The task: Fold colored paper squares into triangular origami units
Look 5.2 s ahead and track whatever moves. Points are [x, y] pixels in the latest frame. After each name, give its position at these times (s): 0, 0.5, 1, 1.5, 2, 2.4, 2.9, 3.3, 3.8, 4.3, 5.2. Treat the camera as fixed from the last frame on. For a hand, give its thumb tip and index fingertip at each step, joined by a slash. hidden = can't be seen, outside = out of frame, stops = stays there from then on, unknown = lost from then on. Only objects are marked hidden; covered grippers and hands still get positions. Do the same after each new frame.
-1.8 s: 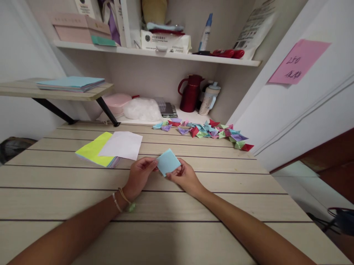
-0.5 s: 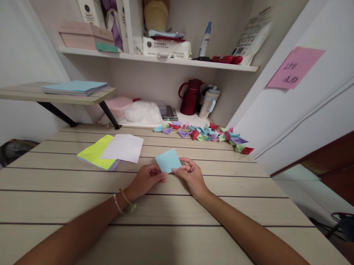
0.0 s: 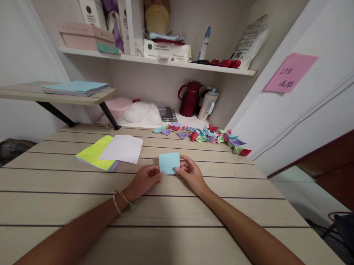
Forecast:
light blue origami paper: [169, 163] [171, 168] [164, 164] [167, 166] [167, 166] [167, 167] [165, 166] [161, 166] [165, 170] [170, 167] [171, 166]
left hand: [165, 175]/[162, 180] [164, 174]/[164, 177] [161, 168]/[160, 162] [168, 179]/[165, 171] [169, 177]/[168, 174] [167, 176]/[168, 177] [167, 177]/[168, 178] [166, 175]/[166, 178] [161, 173]/[162, 167] [164, 176]/[162, 161] [170, 181]/[168, 178]
right hand: [178, 169]/[180, 159] [177, 172]/[181, 159] [171, 183]/[170, 177] [177, 170]/[180, 162] [176, 168]/[178, 168] [171, 176]/[174, 165] [173, 175]/[178, 164] [181, 169]/[182, 159] [178, 173]/[184, 152] [175, 181]/[174, 171] [179, 166]/[182, 170]

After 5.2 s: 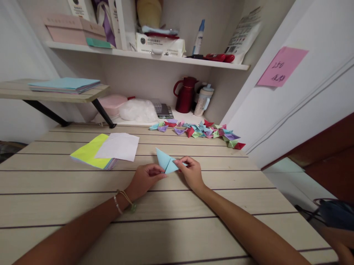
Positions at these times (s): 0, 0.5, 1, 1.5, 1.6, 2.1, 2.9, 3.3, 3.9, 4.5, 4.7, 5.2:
light blue origami paper: [167, 162] [168, 162] [169, 161] [167, 161] [166, 161] [165, 160] [167, 164] [167, 163] [165, 167] [167, 169] [170, 170] [166, 183]
left hand: [166, 176]/[164, 174] [167, 178]/[162, 169] [167, 175]/[161, 160] [167, 176]/[165, 173] [166, 175]/[165, 173] [166, 174]/[165, 172] [162, 168]/[158, 177] [162, 167]/[160, 174] [159, 165]/[159, 172] [160, 168]/[161, 175] [162, 169]/[160, 177] [163, 169]/[164, 177]
right hand: [175, 162]/[178, 165] [172, 166]/[176, 157] [171, 169]/[175, 157] [170, 169]/[174, 157] [169, 170]/[174, 156] [170, 170]/[175, 151] [176, 165]/[175, 165] [174, 168]/[172, 169] [170, 178]/[174, 178] [172, 176]/[169, 168] [174, 175]/[172, 164] [175, 179]/[164, 173]

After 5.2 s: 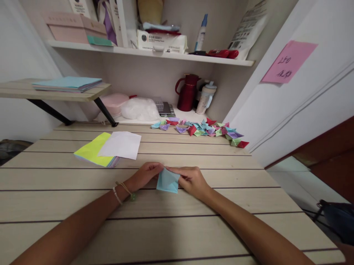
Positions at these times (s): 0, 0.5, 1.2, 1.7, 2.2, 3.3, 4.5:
light blue origami paper: [168, 181] [169, 184] [165, 182] [166, 188] [168, 175] [170, 167] [169, 170]
left hand: [165, 167]/[166, 175] [165, 170]/[163, 179] [165, 168]/[162, 175] [167, 172]/[166, 178] [166, 170]/[165, 171] [160, 163]/[157, 158] [164, 173]/[165, 167]
right hand: [177, 177]/[166, 171] [176, 178]/[168, 174] [170, 178]/[168, 168] [169, 174]/[169, 170] [175, 167]/[173, 168] [177, 166]/[174, 163] [176, 167]/[175, 170]

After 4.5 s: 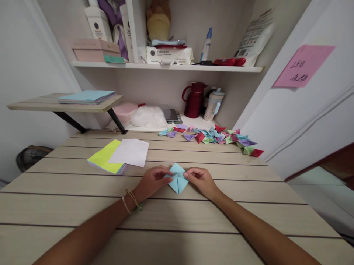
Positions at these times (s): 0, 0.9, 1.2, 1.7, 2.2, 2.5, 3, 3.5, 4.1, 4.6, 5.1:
light blue origami paper: [178, 179] [179, 176] [179, 175] [177, 174] [178, 171] [177, 172] [175, 180] [176, 178] [176, 173] [171, 167] [174, 170]
left hand: [173, 181]/[173, 176] [170, 174]/[170, 175] [170, 173]/[167, 171] [170, 173]/[168, 170] [169, 172]/[169, 170] [169, 170]/[167, 164] [174, 179]/[174, 174] [173, 178]/[172, 171] [171, 174]/[170, 169] [174, 177]/[171, 177] [174, 176]/[174, 178]
right hand: [185, 176]/[184, 179] [186, 171]/[185, 172] [186, 171]/[187, 167] [186, 176]/[184, 167] [190, 170]/[189, 171] [188, 170]/[188, 166] [179, 180]/[179, 170] [181, 176]/[181, 170] [185, 172]/[180, 164] [180, 174]/[178, 172] [185, 170]/[183, 180]

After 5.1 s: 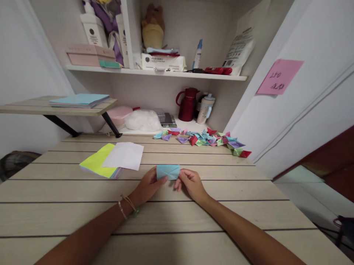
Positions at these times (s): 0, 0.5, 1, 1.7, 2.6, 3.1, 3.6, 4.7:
left hand: [168, 178]/[169, 181] [168, 180]/[169, 176] [167, 178]/[168, 174] [168, 181]/[169, 176] [170, 188]/[170, 185] [168, 180]/[169, 177] [167, 179]/[167, 179] [163, 174]/[164, 173]
right hand: [179, 172]/[177, 182] [172, 180]/[175, 161] [176, 180]/[173, 179] [175, 176]/[175, 164] [172, 179]/[172, 181] [174, 174]/[172, 177] [177, 173]/[173, 174] [178, 175]/[176, 174]

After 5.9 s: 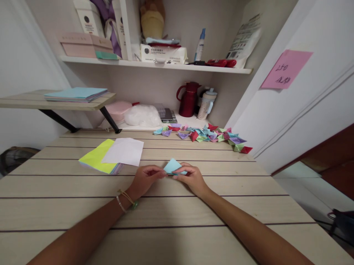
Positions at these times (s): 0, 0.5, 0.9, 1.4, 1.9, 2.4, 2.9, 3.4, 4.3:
light blue origami paper: [174, 167] [175, 170] [173, 172] [172, 172] [170, 171] [171, 167] [168, 178] [168, 170] [170, 169]
left hand: [165, 176]/[165, 175] [167, 175]/[165, 169] [170, 182]/[171, 174] [170, 181]/[170, 182] [170, 180]/[171, 183] [167, 175]/[168, 176] [168, 174]/[168, 170] [165, 167]/[164, 169] [167, 169]/[163, 170]
right hand: [174, 178]/[174, 174] [175, 172]/[179, 166] [173, 176]/[176, 164] [172, 178]/[175, 166] [174, 176]/[174, 165] [178, 168]/[177, 165] [177, 170]/[175, 164] [175, 173]/[171, 168] [175, 172]/[174, 170]

